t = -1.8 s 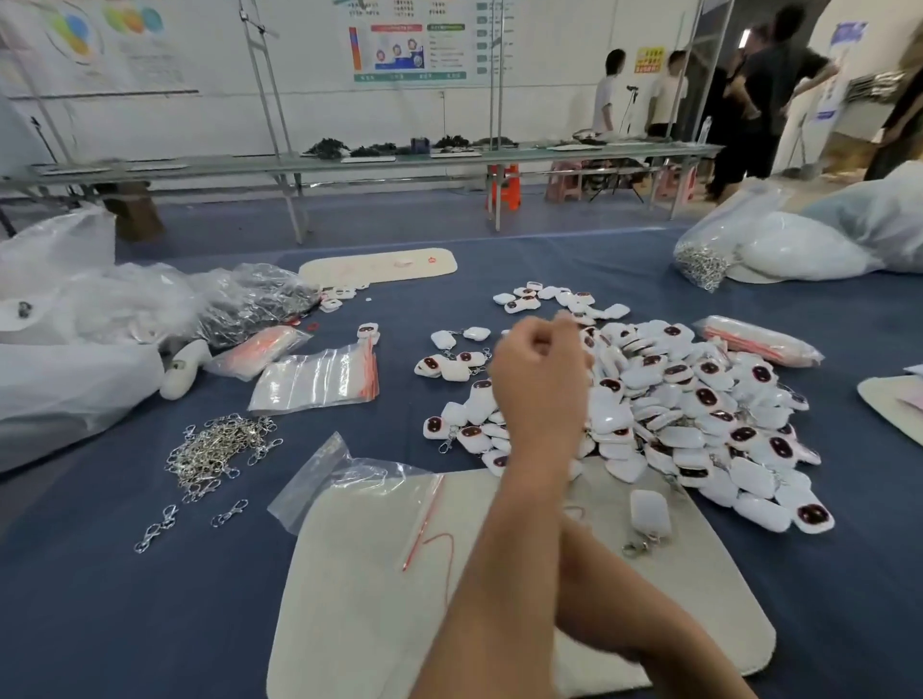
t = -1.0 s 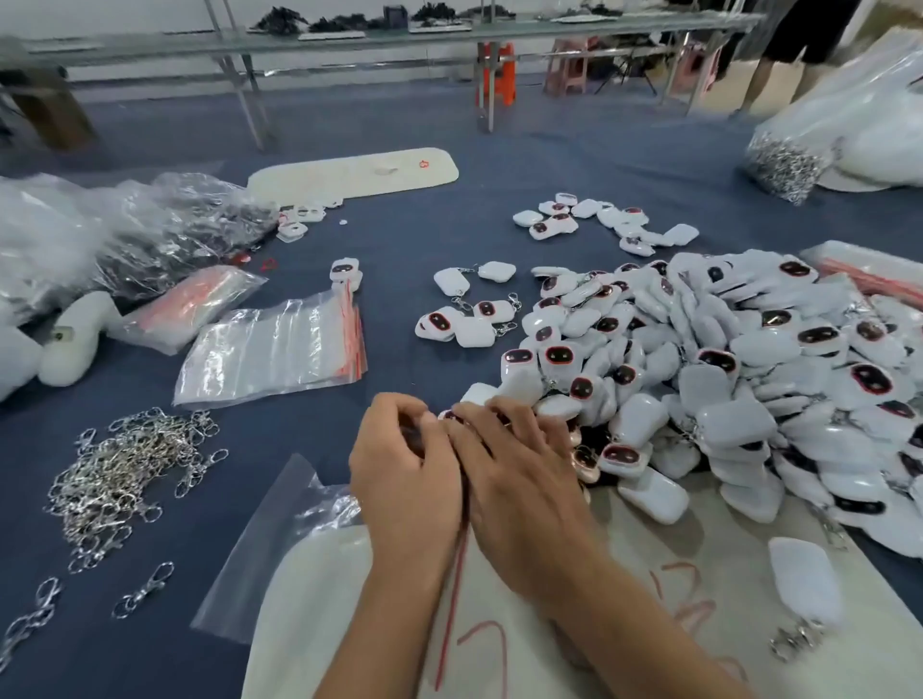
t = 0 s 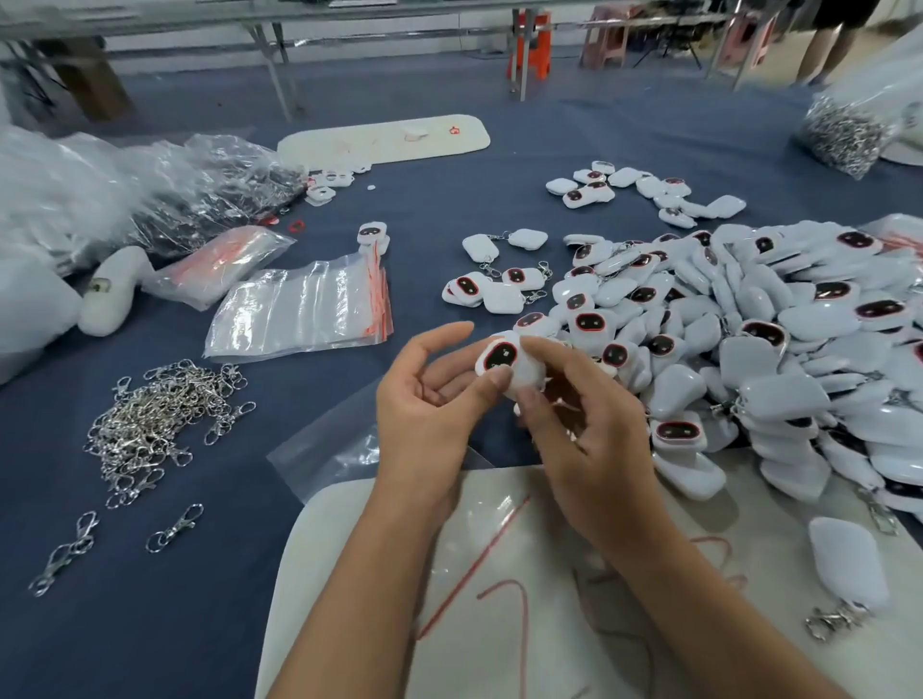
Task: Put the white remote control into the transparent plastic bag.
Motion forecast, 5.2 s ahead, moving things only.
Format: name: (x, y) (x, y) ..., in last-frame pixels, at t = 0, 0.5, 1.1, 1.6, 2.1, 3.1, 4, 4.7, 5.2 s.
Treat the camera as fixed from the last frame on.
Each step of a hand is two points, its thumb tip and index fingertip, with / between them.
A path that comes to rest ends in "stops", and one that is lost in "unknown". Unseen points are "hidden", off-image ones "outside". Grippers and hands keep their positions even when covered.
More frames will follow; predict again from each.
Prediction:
transparent zip bag with red seal: (375, 476) (375, 476) (375, 476) (375, 476) (375, 476) (375, 476) (375, 476) (393, 438) (420, 431)
white key-fob remote with red-rimmed buttons: (508, 365) (534, 389) (532, 392) (521, 380) (493, 374) (527, 381) (528, 373) (536, 388) (536, 402)
left hand: (502, 374)/(471, 331) (529, 382)/(515, 359) (514, 386)/(519, 386) (512, 376)/(515, 374) (489, 366)/(488, 373) (514, 375)/(521, 378) (501, 386)/(468, 417) (473, 401)/(464, 428) (525, 424)/(488, 433)
right hand: (524, 382)/(525, 346) (545, 369)/(526, 370) (535, 374)/(525, 381) (553, 371)/(530, 351) (512, 404)/(513, 435) (524, 392)/(520, 402) (533, 378)/(533, 337) (538, 381)/(537, 353) (505, 387)/(508, 420)

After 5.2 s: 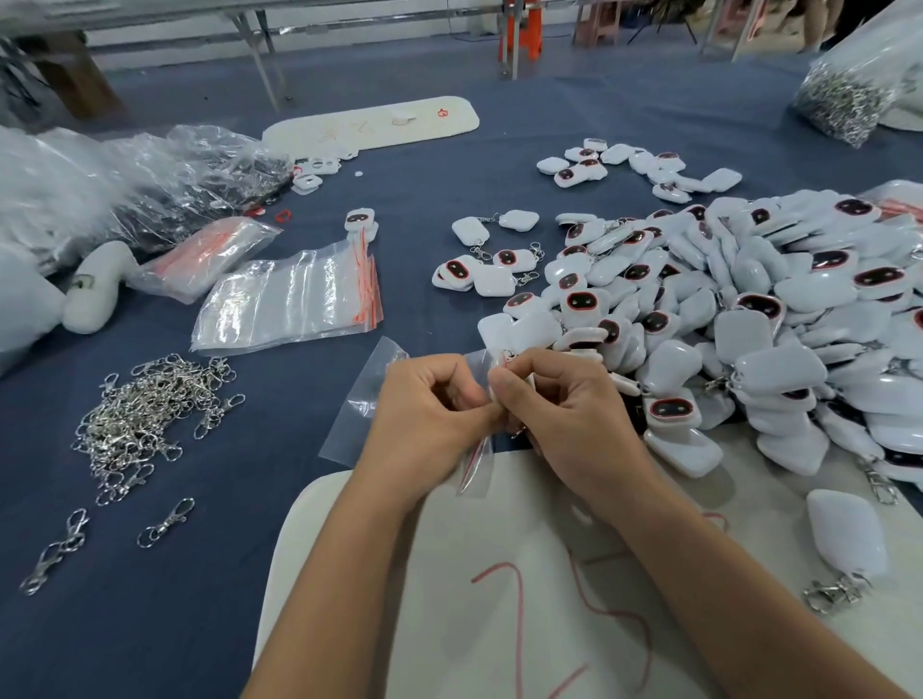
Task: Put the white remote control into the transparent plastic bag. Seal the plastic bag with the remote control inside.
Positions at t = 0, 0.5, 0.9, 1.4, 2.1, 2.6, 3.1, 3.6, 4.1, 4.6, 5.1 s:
transparent zip bag with red seal: (407, 415) (415, 402) (411, 405) (414, 408) (418, 421) (420, 398) (368, 344) (443, 384) (437, 361) (381, 377) (399, 378)
white key-fob remote with red-rimmed buttons: (528, 383) (533, 383) (524, 340) (500, 355) (468, 384) (453, 392) hidden hidden hidden hidden (379, 384)
white key-fob remote with red-rimmed buttons: hidden hidden hidden hidden hidden hidden (518, 386) (517, 385) (517, 356) (509, 373) (522, 360)
left hand: (517, 406)/(479, 417) (459, 370)/(427, 388) (486, 388)/(471, 395) (477, 389)/(468, 397) (449, 353)/(439, 377) (438, 334)/(432, 358) (344, 296)/(353, 327) (432, 359)/(435, 378) (446, 350)/(444, 333) (440, 369)/(446, 404) (491, 352)/(497, 360)
right hand: (494, 369)/(499, 402) (514, 398)/(524, 394) (503, 378)/(540, 299) (480, 394)/(508, 321) (492, 408)/(491, 378) (508, 396)/(482, 385) (509, 384)/(512, 391) (523, 396)/(534, 390) (538, 347)/(530, 359) (494, 389)/(513, 388) (512, 361)/(517, 358)

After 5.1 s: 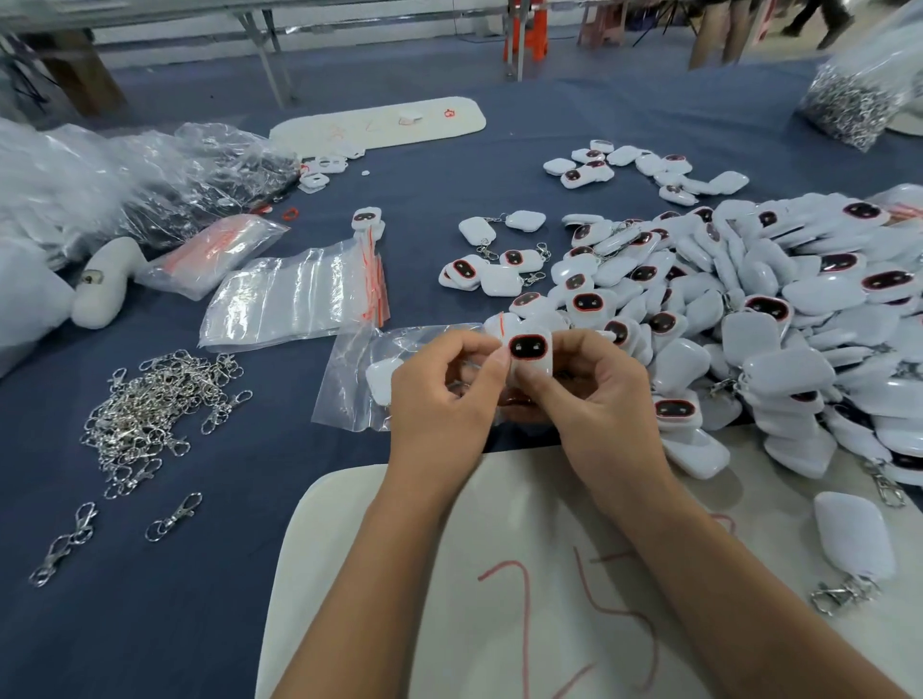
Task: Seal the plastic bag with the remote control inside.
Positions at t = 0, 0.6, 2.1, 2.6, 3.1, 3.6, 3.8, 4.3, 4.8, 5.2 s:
white key-fob remote with red-rimmed buttons: (529, 359) (519, 366) (513, 368) (521, 370) (519, 369) (516, 367) (516, 367) (518, 370) (452, 338) (206, 319)
left hand: (499, 351)/(504, 359) (494, 357)/(503, 359) (496, 359)/(505, 356) (515, 395)/(520, 363) (509, 389)/(515, 362) (505, 368)/(515, 359) (504, 365)/(513, 359) (503, 366)/(509, 363) (387, 308)/(408, 316) (76, 390)/(90, 377)
right hand: (520, 360)/(525, 357) (513, 379)/(523, 373) (518, 369)/(519, 374) (529, 359)/(523, 378) (528, 358)/(516, 369) (524, 362)/(512, 369) (518, 363)/(509, 370) (521, 357)/(515, 369) (455, 359)/(469, 350) (226, 355)/(246, 336)

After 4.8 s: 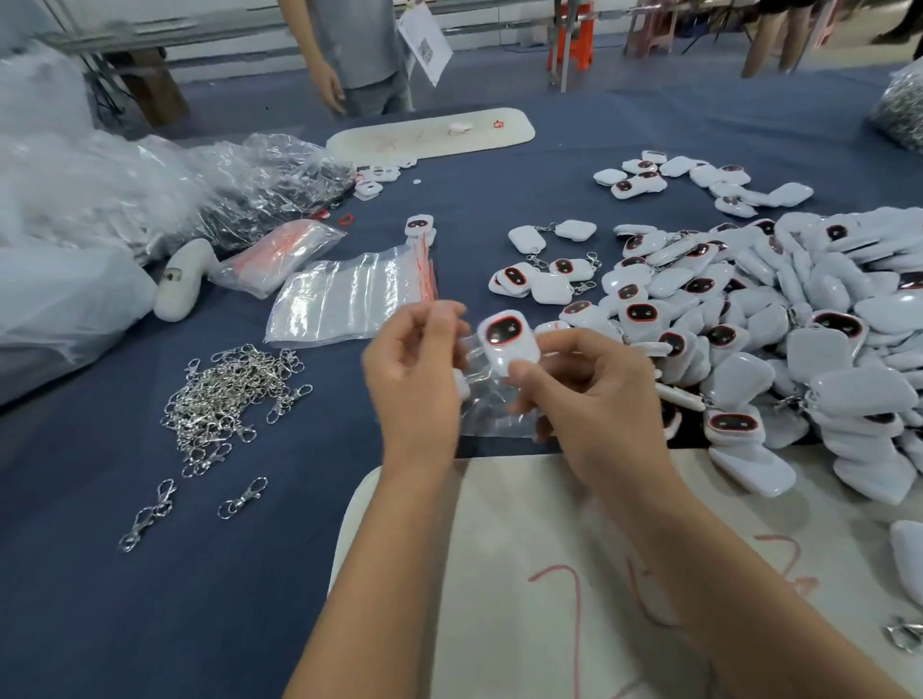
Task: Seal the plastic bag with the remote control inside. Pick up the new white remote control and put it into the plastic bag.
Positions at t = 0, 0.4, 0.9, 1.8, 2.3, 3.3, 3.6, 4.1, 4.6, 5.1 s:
white key-fob remote with red-rimmed buttons: (509, 343) (277, 316) (256, 335) stops
white key-fob remote with red-rimmed buttons: (648, 349) (648, 349) (648, 349) (624, 335) (566, 378) (562, 369) (551, 371) (559, 374) (558, 374) (557, 361)
left hand: (447, 311)/(466, 320) (167, 376)/(181, 364) (323, 326)/(344, 320) (548, 360)/(556, 376) (540, 336)/(552, 363) (548, 360)/(552, 361) (545, 360)/(550, 365) (553, 360)/(554, 363) (551, 358)/(552, 363) (518, 334)/(541, 358)
right hand: (511, 364)/(525, 355) (294, 350)/(310, 333) (430, 344)/(408, 325) (621, 332)/(619, 324) (568, 361)/(563, 331) (588, 344)/(562, 330) (570, 353)/(547, 338) (572, 352)/(548, 354) (571, 351)/(551, 352) (558, 368)/(551, 360)

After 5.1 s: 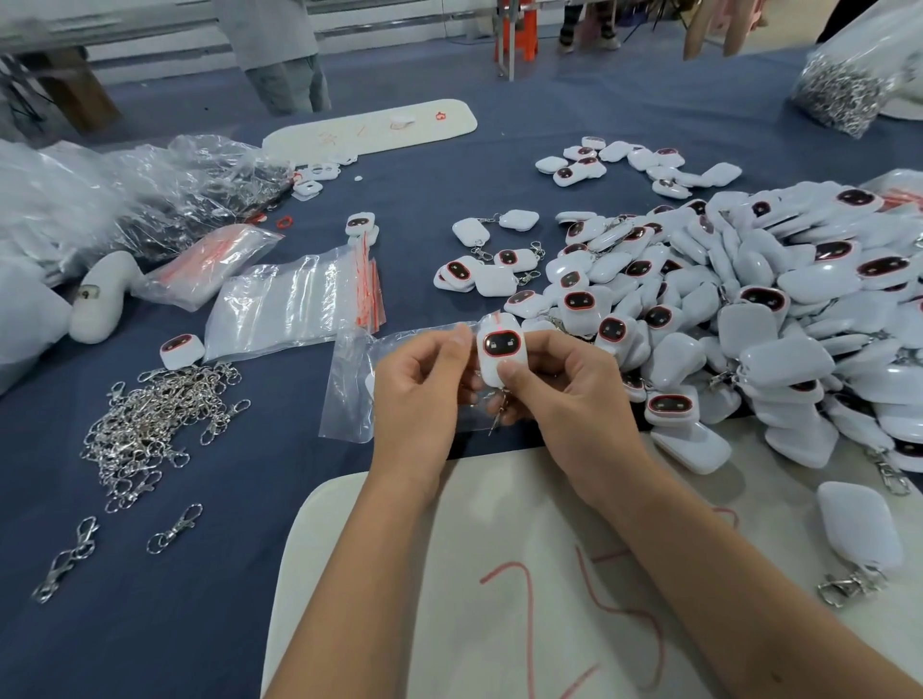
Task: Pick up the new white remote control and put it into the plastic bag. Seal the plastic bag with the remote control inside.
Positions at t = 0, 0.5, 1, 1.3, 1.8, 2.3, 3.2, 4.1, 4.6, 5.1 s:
transparent zip bag with red seal: (408, 382) (375, 386) (382, 389) (399, 384) (408, 385) (417, 391) (417, 396) (416, 404) (407, 401) (407, 402)
white key-fob remote with red-rimmed buttons: (374, 385) (353, 393) (358, 397) hidden hidden hidden hidden (361, 434) stops
white key-fob remote with red-rimmed buttons: (502, 355) (521, 341) (494, 360) (494, 371) (468, 382) hidden hidden (390, 410) (385, 404) (382, 405)
white key-fob remote with red-rimmed buttons: hidden hidden hidden hidden hidden hidden hidden (536, 342) (536, 366) (510, 343)
left hand: (458, 330)/(483, 353) (486, 361)/(450, 363) (450, 366)/(462, 380) (478, 355)/(480, 370) (478, 342)/(477, 370) (481, 346)/(482, 374) (459, 334)/(461, 362) (512, 370)/(499, 388) (475, 388)/(484, 386) (472, 334)/(491, 336)
right hand: (501, 362)/(493, 354) (528, 342)/(519, 328) (503, 365)/(499, 338) (488, 373)/(489, 359) (484, 376)/(468, 359) (494, 382)/(492, 370) (507, 395)/(482, 400) (567, 380)/(556, 346) (525, 343)/(540, 321) (523, 331)/(499, 352)

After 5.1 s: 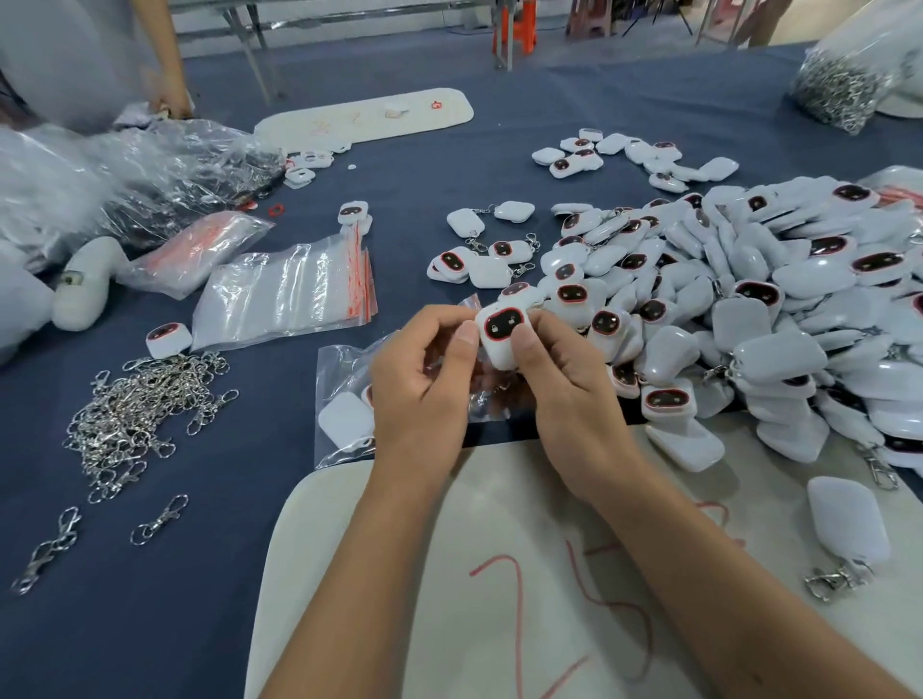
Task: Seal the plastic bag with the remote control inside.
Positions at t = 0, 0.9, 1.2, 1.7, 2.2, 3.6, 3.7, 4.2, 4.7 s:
transparent zip bag with red seal: (399, 392) (399, 392) (399, 392) (399, 392) (399, 392) (353, 400) (353, 400) (358, 397) (383, 387)
white key-fob remote with red-rimmed buttons: (346, 419) (346, 419) (346, 419) (346, 419) (346, 419) (293, 427) (294, 428) (301, 425) (326, 415)
white key-fob remote with red-rimmed buttons: (372, 396) (372, 396) (372, 396) (372, 396) (372, 396) (332, 406) (331, 406) (336, 405) hidden
white key-fob remote with red-rimmed buttons: (503, 334) (488, 347) (489, 346) (505, 347) (493, 340) (514, 329) (512, 330) (504, 329) (492, 359)
left hand: (465, 324)/(484, 327) (467, 333)/(473, 337) (470, 329)/(475, 334) (488, 335)/(488, 342) (473, 330)/(477, 337) (424, 360)/(434, 381) (421, 355)/(433, 377) (426, 357)/(440, 376) (452, 352)/(465, 354)
right hand: (517, 322)/(491, 343) (499, 334)/(489, 368) (502, 333)/(488, 365) (508, 328)/(512, 368) (493, 345)/(483, 353) (515, 347)/(518, 313) (513, 346)/(515, 312) (509, 345)/(515, 321) (501, 368)/(492, 337)

